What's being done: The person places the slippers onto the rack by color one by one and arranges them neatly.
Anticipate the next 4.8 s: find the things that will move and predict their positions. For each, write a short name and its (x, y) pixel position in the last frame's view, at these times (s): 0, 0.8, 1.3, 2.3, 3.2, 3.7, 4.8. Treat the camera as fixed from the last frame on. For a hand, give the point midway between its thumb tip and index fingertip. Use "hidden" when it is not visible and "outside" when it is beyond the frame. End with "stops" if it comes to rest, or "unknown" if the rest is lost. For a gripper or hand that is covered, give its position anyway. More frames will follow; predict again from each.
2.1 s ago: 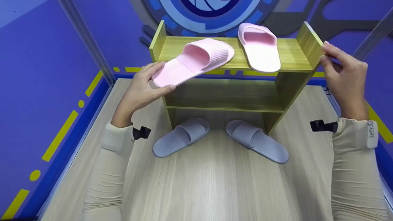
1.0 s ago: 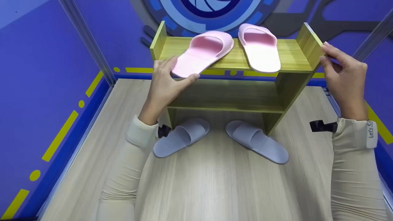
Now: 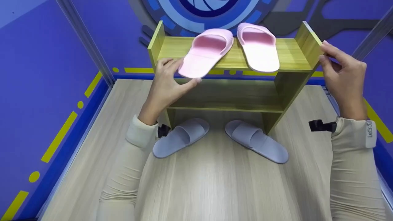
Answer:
pink slipper: (206, 53) (209, 52) (211, 50) (218, 47) stops
left hand: (197, 72) (198, 70) (203, 68) (215, 66) (210, 66) (195, 57) (157, 49)
right hand: (322, 53) (321, 54) (322, 53) (322, 53) (323, 52) (323, 67) (294, 119)

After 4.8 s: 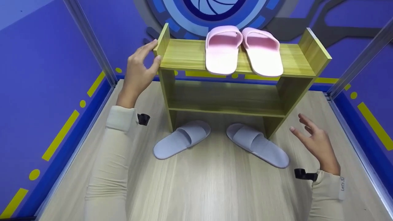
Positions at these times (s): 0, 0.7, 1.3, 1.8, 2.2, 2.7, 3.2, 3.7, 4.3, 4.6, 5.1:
right hand: (296, 124) (279, 144) (273, 152) (273, 155) (272, 155) (271, 156) (272, 155) (272, 156) (273, 153) stops

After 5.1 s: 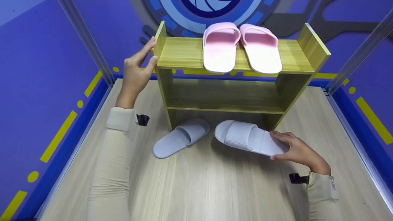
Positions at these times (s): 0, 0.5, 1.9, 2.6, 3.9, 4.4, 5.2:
gray slipper: (251, 139) (251, 137) (251, 133) (250, 128) (248, 103) (248, 98) (240, 96)
right hand: (272, 147) (273, 146) (274, 141) (274, 138) (266, 122) (263, 116) (249, 114)

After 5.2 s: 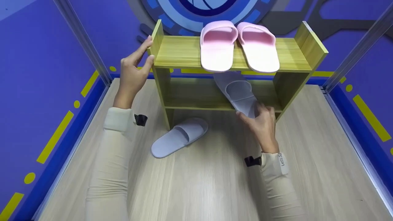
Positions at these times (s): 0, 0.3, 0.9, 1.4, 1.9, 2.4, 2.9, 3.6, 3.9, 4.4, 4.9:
left hand: (156, 51) (156, 51) (156, 51) (156, 51) (156, 51) (156, 51) (156, 50) (154, 60) (158, 81) (161, 113) (169, 131)
right hand: (248, 112) (246, 112) (248, 112) (248, 111) (249, 114) (246, 114) (244, 111) (253, 106) (266, 99) (293, 87) (327, 68)

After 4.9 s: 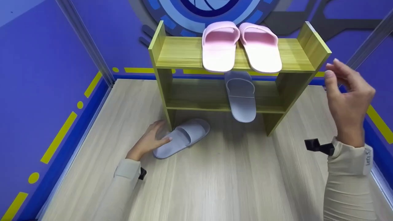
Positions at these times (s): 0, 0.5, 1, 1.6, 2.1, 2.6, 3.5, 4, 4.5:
gray slipper: (181, 139) (181, 139) (182, 139) (181, 139) (183, 139) (184, 140) (186, 139) (186, 136) (188, 131)
left hand: (170, 132) (174, 143) (170, 149) (170, 148) (170, 149) (170, 150) (170, 147) (169, 144) (169, 139)
right hand: (330, 69) (332, 56) (327, 55) stops

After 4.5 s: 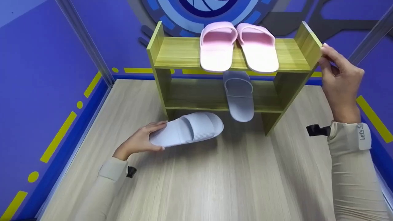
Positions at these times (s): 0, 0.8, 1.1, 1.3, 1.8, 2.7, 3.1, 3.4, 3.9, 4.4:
gray slipper: (185, 130) (186, 125) (188, 123) (189, 120) (193, 111) (195, 100) stops
left hand: (168, 139) (167, 134) (169, 132) (170, 131) (175, 125) (183, 118) stops

